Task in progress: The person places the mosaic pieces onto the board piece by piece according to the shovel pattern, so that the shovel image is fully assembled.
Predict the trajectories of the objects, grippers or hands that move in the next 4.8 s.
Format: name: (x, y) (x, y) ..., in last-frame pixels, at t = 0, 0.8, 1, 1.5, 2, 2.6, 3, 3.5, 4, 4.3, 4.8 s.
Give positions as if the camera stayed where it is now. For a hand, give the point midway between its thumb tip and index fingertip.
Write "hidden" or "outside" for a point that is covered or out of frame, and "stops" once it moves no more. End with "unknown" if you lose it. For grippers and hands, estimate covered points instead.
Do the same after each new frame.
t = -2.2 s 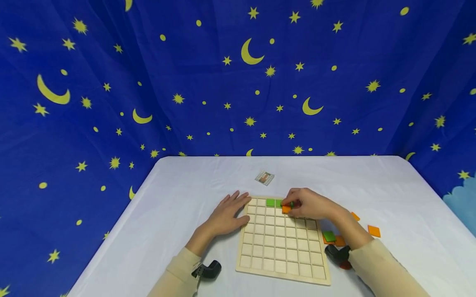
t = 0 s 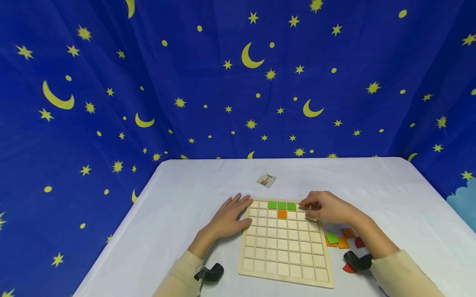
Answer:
orange square tile: (356, 219) (356, 219) (356, 219) (356, 219) (353, 218) (351, 217) (347, 216) (342, 216) (334, 215) (327, 212) (319, 212)
right hand: (301, 212) (325, 212) (331, 212) (347, 216) (351, 220) (347, 218) (343, 218) (338, 216) (330, 216) (324, 213) (316, 213)

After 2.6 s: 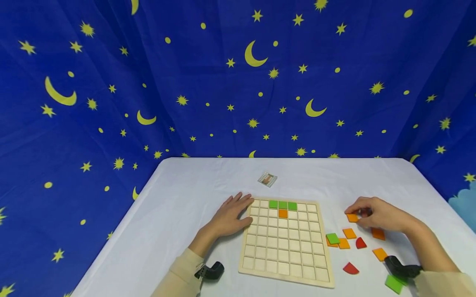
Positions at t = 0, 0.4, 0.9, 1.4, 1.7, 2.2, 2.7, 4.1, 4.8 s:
orange square tile: (353, 218) (349, 217) (344, 216) (336, 216) (329, 213) (321, 212) (312, 213) (285, 222) (283, 223)
right hand: (348, 219) (344, 218) (339, 216) (331, 216) (325, 213) (317, 213) (308, 215) (282, 223) (282, 224)

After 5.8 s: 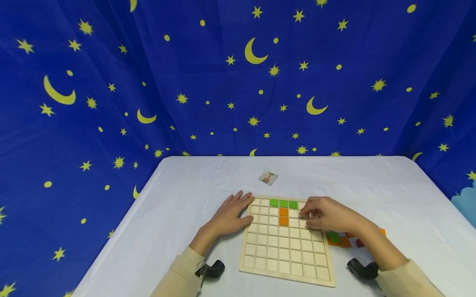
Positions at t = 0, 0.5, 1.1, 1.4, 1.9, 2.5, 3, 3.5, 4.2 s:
orange square tile: (350, 234) (350, 234) (350, 234) (348, 230) (344, 227) (340, 225) (338, 222) (335, 221) (325, 218)
right hand: (301, 222) (317, 219) (341, 227) (344, 230) (341, 229) (337, 227) (333, 225) (331, 222) (322, 220)

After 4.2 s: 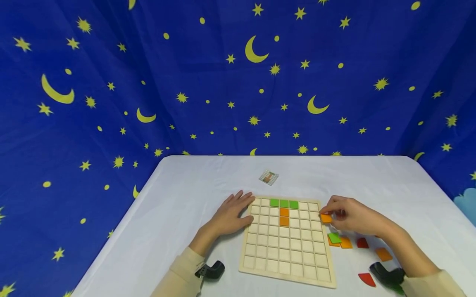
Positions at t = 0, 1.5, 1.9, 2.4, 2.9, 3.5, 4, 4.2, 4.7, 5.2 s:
orange square tile: (326, 219) (301, 224) (297, 223) (290, 227) (286, 230) stops
right hand: (323, 220) (299, 225) (294, 225) (286, 228) (283, 230) (283, 233) (283, 233) (284, 233) (291, 231) (307, 227)

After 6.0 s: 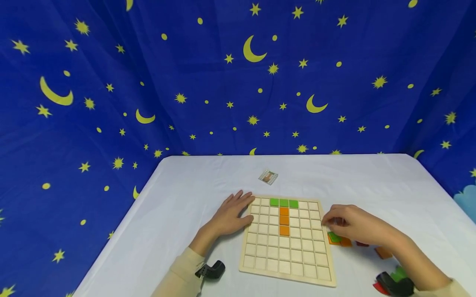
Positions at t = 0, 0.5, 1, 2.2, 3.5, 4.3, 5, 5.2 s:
orange square tile: (346, 242) (344, 240) (342, 235) (332, 224) (317, 222) (303, 224) (288, 232) (287, 236)
right hand: (324, 227) (337, 241) (336, 238) (327, 225) (311, 223) (297, 226) (283, 234) (281, 238)

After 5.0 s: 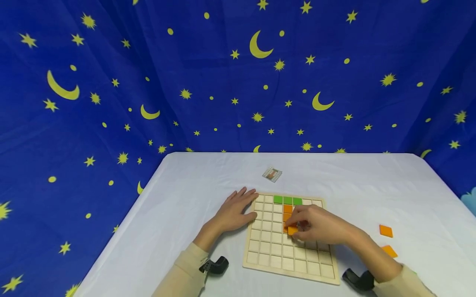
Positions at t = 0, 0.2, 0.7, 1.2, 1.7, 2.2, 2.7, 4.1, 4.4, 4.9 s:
orange square tile: (292, 230) (291, 234) (289, 239) stops
right hand: (287, 232) (285, 236) (284, 241) (282, 242) (282, 241) (283, 235) (295, 224) (337, 234) stops

